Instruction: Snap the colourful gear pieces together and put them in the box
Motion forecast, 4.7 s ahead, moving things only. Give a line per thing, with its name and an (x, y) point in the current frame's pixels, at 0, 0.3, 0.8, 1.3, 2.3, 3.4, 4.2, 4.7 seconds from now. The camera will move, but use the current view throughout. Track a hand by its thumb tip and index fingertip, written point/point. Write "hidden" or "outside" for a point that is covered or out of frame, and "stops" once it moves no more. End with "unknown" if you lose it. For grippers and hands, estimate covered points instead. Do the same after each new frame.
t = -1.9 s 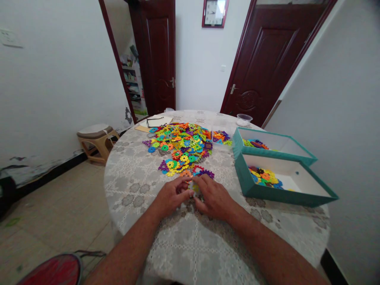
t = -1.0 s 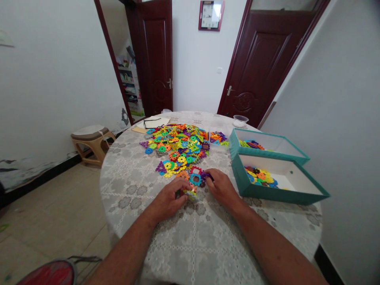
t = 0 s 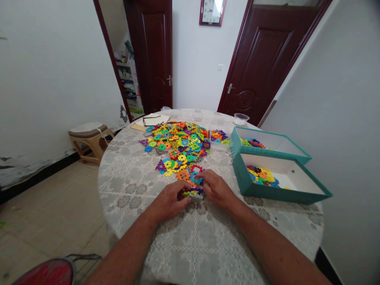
lime green square piece: (192, 194) (193, 193) (189, 188) (225, 155) hidden hidden hidden hidden
purple square piece: (195, 190) (194, 189) (192, 186) (228, 153) hidden hidden hidden hidden
blue square piece: (197, 179) (199, 179) (199, 182) (235, 151) hidden hidden hidden hidden
purple square piece: (207, 174) (207, 174) (207, 174) (207, 174) (205, 176) (199, 191) (197, 189) (201, 182)
orange square piece: hidden hidden hidden (191, 188) (191, 188) (194, 194) (195, 191) (200, 182)
orange square piece: (183, 176) (183, 176) (183, 176) (183, 176) (183, 176) (183, 176) (183, 176) (200, 178)
left hand: (188, 200)/(191, 194) (189, 198)/(191, 193) (189, 192)/(188, 186) (177, 177)/(176, 178) (179, 189)/(180, 183) (178, 191)/(179, 178) (177, 177)/(180, 179) (186, 184)/(190, 174)
right hand: (204, 185)/(195, 179) (203, 185)/(200, 181) (195, 192)/(194, 188) (232, 160)/(227, 153) (207, 179)/(204, 172) (201, 198)/(192, 187) (200, 192)/(195, 191) (202, 185)/(197, 171)

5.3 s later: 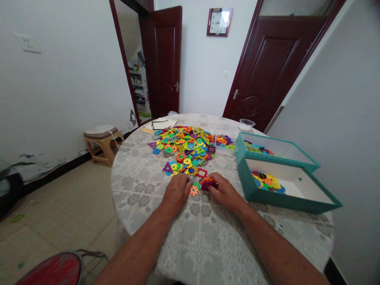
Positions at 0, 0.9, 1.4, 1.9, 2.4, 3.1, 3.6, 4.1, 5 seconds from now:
purple square piece: (208, 184) (205, 186) (205, 189) (211, 184) (261, 143) hidden hidden hidden hidden
orange square piece: (207, 183) (205, 183) (204, 186) (212, 180) (258, 142) hidden hidden hidden hidden
orange square piece: (207, 180) (205, 179) (205, 183) (213, 177) (256, 141) hidden hidden hidden hidden
grey square piece: (192, 179) (190, 180) (191, 182) (211, 174) hidden hidden hidden hidden hidden
orange gear: (194, 190) (194, 190) (194, 190) (194, 190) (194, 190) (194, 190) (194, 190) (196, 191) (226, 178)
green gear: (184, 189) (184, 189) (184, 189) (184, 189) (184, 189) (184, 189) (189, 191) (190, 190) (218, 178)
left hand: (189, 182)/(190, 183) (187, 175)/(187, 180) (187, 175)/(186, 180) (185, 177)/(185, 183) (181, 191)/(182, 188) (183, 194)/(188, 188) (186, 196)/(189, 187) (187, 195)/(191, 187) (192, 188)/(193, 185)
right hand: (209, 187)/(203, 182) (205, 189)/(203, 174) (205, 193)/(201, 182) (213, 186)/(211, 178) (259, 141)/(262, 134) (209, 187)/(207, 185) (206, 193)/(203, 188) (205, 196)/(201, 192) (215, 182)/(212, 181)

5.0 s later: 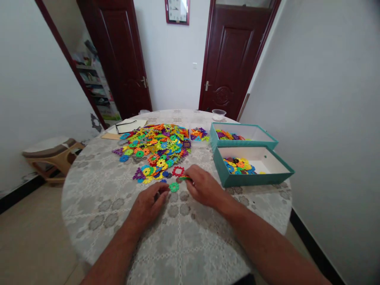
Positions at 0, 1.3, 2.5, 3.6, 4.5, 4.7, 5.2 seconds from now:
green gear: (184, 178) hidden (167, 191) hidden hidden hidden hidden
purple triangle piece: (138, 174) (138, 174) (138, 174) (161, 174) (192, 155) (203, 131) hidden
bunch of yellow gears: hidden hidden hidden hidden (148, 174) (152, 175) (169, 185)
left hand: (166, 192)/(169, 188) (171, 194)/(172, 188) (174, 188)/(176, 186) (164, 182)/(165, 166) (147, 175)/(145, 166) (156, 178)/(149, 166) (169, 191)/(172, 177)
right hand: (189, 180)/(185, 180) (183, 185)/(183, 184) (182, 191)/(175, 189) (221, 155)/(218, 146) (197, 157)/(198, 158) (195, 150)/(197, 141) (183, 177)/(179, 174)

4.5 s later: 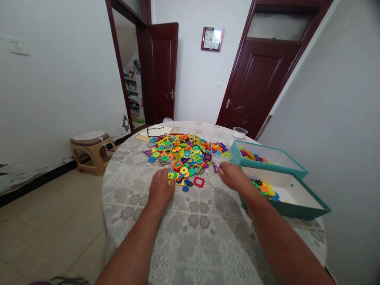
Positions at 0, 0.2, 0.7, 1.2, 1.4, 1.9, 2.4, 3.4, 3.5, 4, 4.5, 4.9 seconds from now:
red square frame piece: (198, 181) (198, 181) (202, 185) (208, 204) (207, 202) (208, 200) (208, 200) (209, 200) (209, 200) (209, 200) (212, 194) (219, 164)
purple triangle piece: (216, 168) (229, 146) hidden hidden hidden hidden hidden hidden hidden hidden hidden hidden
bunch of yellow gears: (173, 177) (175, 179) (190, 192) (196, 198) (190, 197) (186, 193) (194, 193) (249, 172) (251, 174) hidden hidden hidden
left hand: (172, 179)/(171, 169) (178, 183)/(173, 171) (190, 199)/(194, 185) (196, 205)/(202, 193) (193, 206)/(196, 192) (187, 189)/(189, 188) (191, 196)/(199, 181) (177, 191)/(177, 185) (182, 193)/(180, 187) (186, 195)/(179, 185) (186, 198)/(186, 190) (186, 202)/(184, 193)
right hand: (221, 171)/(221, 172) (220, 163)/(222, 155) (203, 188)/(200, 184) (212, 198)/(209, 194) (208, 198)/(205, 195) (210, 189)/(207, 189) (200, 197)/(197, 198) (251, 174)/(249, 171) (254, 175)/(252, 171) (212, 203)/(209, 197) (214, 194)/(212, 193) (224, 168)/(223, 164)

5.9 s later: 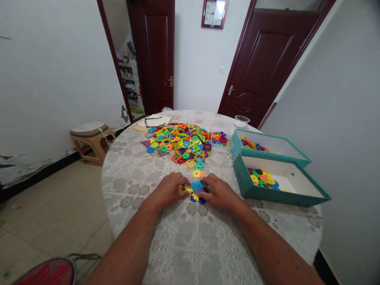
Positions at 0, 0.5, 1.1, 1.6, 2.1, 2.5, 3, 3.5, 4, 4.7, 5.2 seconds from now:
large blue gear: (197, 187) (197, 188) (197, 192) (209, 193) (204, 204) (201, 204) (203, 195) (201, 187) (199, 185) (199, 182) (202, 182)
yellow gear: (186, 188) (187, 187) (183, 191) (179, 194) (178, 190) (178, 190) (185, 189) (189, 183) (190, 183) (191, 183) (189, 180)
left hand: (188, 193)/(189, 186) (189, 192)/(194, 181) (192, 188)/(200, 178) (182, 188)/(184, 179) (181, 194)/(182, 191) (181, 195)/(184, 191) (189, 190)/(187, 192) (197, 181)/(196, 184) (194, 178)/(197, 176) (194, 175)/(195, 175) (197, 177)/(196, 170)
right hand: (200, 194)/(200, 186) (199, 193)/(197, 188) (199, 193)/(197, 191) (209, 196)/(210, 198) (207, 206)/(207, 204) (204, 209)/(204, 205) (206, 201)/(203, 198) (200, 193)/(201, 190) (194, 189)/(194, 185) (196, 184)/(196, 180) (198, 187)/(198, 183)

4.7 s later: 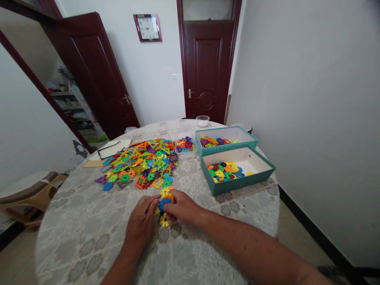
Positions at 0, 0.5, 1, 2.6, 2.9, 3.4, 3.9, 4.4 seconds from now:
yellow gear: (164, 221) (164, 221) (164, 221) (164, 221) (163, 216) (164, 210) (163, 212) (157, 209)
light blue gear: hidden hidden hidden (171, 204) (172, 209) (172, 226) (172, 224) (176, 217)
left hand: (157, 200)/(162, 198) (161, 201)/(162, 192) (164, 209)/(164, 191) (165, 221)/(170, 205) (165, 220)/(169, 211) (164, 221)/(170, 211) (164, 220)/(167, 218) (159, 217)/(164, 212)
right hand: (164, 208)/(164, 203) (167, 211)/(166, 207) (164, 213)/(164, 207) (174, 207)/(171, 202) (176, 211)/(174, 207) (173, 228)/(171, 212) (173, 221)/(175, 216) (176, 222)/(177, 220)

